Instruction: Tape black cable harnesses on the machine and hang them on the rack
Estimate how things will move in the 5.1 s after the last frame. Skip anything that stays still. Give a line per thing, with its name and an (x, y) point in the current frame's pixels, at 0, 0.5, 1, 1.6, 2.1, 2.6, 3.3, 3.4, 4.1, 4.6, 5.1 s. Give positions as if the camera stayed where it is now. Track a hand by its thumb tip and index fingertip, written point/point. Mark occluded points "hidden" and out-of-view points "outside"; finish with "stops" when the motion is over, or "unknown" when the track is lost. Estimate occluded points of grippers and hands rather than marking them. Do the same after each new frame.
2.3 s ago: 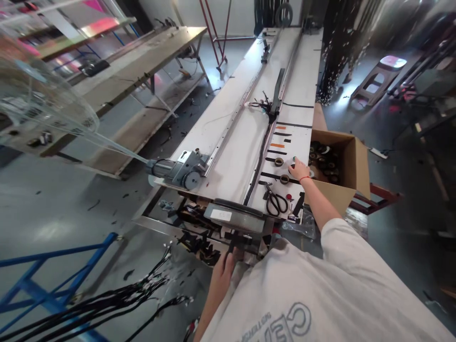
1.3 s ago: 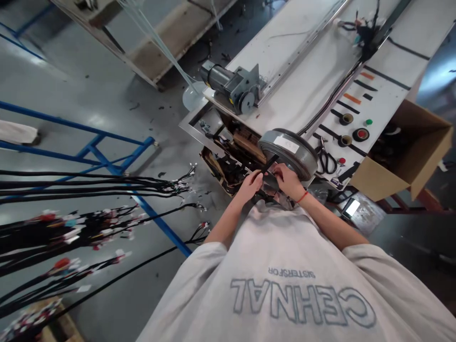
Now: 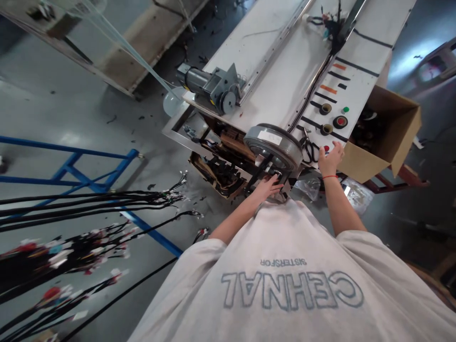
left hand: (278, 173)/(277, 176) (268, 177)/(265, 181) (259, 182)/(261, 191) (249, 204)/(247, 209) (246, 200)/(248, 204) (259, 199)/(256, 208) (247, 203)/(248, 205) (249, 200)/(250, 201) (259, 207)/(252, 211) (243, 210)/(244, 211) (242, 199)/(247, 204)
right hand: (321, 149)/(331, 142) (324, 147)/(340, 149) stops

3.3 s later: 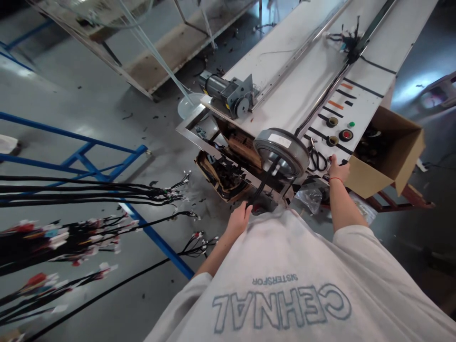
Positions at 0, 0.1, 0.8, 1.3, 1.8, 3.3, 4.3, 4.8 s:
left hand: (250, 205)/(250, 207) (252, 201)/(252, 203) (261, 210)/(254, 213) (245, 211)/(246, 213) (246, 199)/(249, 206) (252, 167)/(250, 170) (265, 198)/(265, 202) (268, 173)/(274, 195)
right hand: (331, 156)/(342, 163) (332, 156)/(342, 164) (332, 155)/(343, 164) (333, 155)/(343, 164) (332, 156)/(343, 164) (309, 146)/(301, 153) (271, 178)/(272, 191) (272, 184)/(269, 185)

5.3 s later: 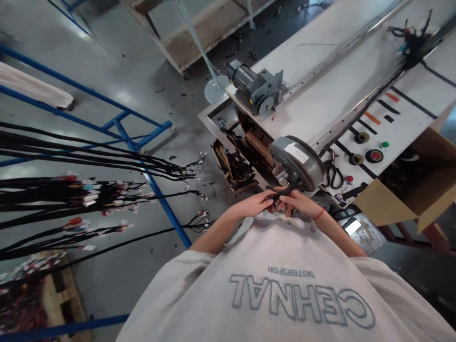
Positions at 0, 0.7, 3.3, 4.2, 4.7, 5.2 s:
black tape roll: hidden hidden hidden (402, 173) (331, 187) (269, 191)
left hand: (278, 199)/(279, 198) (284, 181)/(281, 193) unknown
right hand: (280, 201)/(276, 203) (305, 202)/(306, 212) (389, 190)/(384, 187) (419, 176)/(403, 180) (350, 198)/(339, 175) (289, 198)/(283, 218)

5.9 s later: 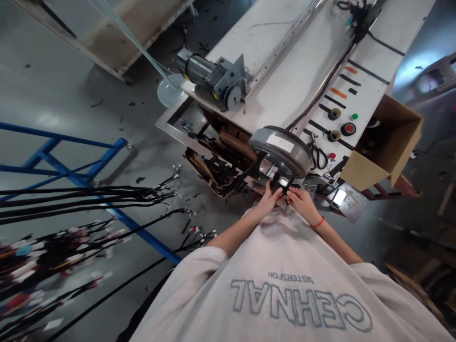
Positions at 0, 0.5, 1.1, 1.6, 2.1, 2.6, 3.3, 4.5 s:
left hand: (281, 189)/(274, 179) (272, 177)/(270, 177) (269, 174)/(277, 179) (268, 168)/(273, 180) (271, 169)/(272, 180) (272, 173)/(270, 178) (271, 171)/(271, 179) (272, 174)/(264, 176)
right hand: (286, 192)/(290, 202) (287, 183)/(292, 194) (270, 173)/(270, 180) (279, 187)/(272, 181) (290, 189)/(284, 190) (281, 186)/(272, 178) (283, 186)/(276, 168) (290, 196)/(282, 192)

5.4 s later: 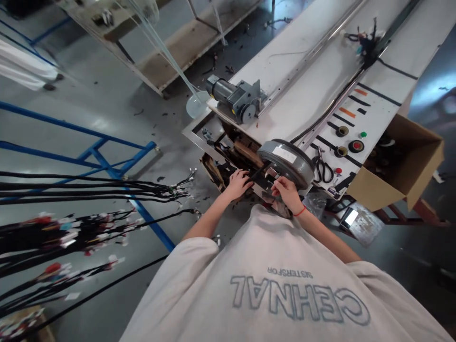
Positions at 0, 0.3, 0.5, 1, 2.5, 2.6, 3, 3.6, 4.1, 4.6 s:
black cable harness: (317, 122) (316, 121) (317, 121) (319, 121) hidden (324, 127) (325, 128) (320, 127) (321, 124) (323, 121)
left hand: (251, 180)/(251, 181) (253, 177)/(253, 184) (258, 180)/(256, 187) (259, 174)/(262, 182) unknown
right hand: (274, 182)/(274, 185) (272, 180)/(274, 177) (274, 179)/(273, 179) (265, 182)/(269, 178) (356, 141)/(357, 137) (360, 139)/(360, 136) (351, 142)/(358, 141) (338, 169)/(347, 177) (344, 167)/(349, 179) (340, 168)/(350, 178)

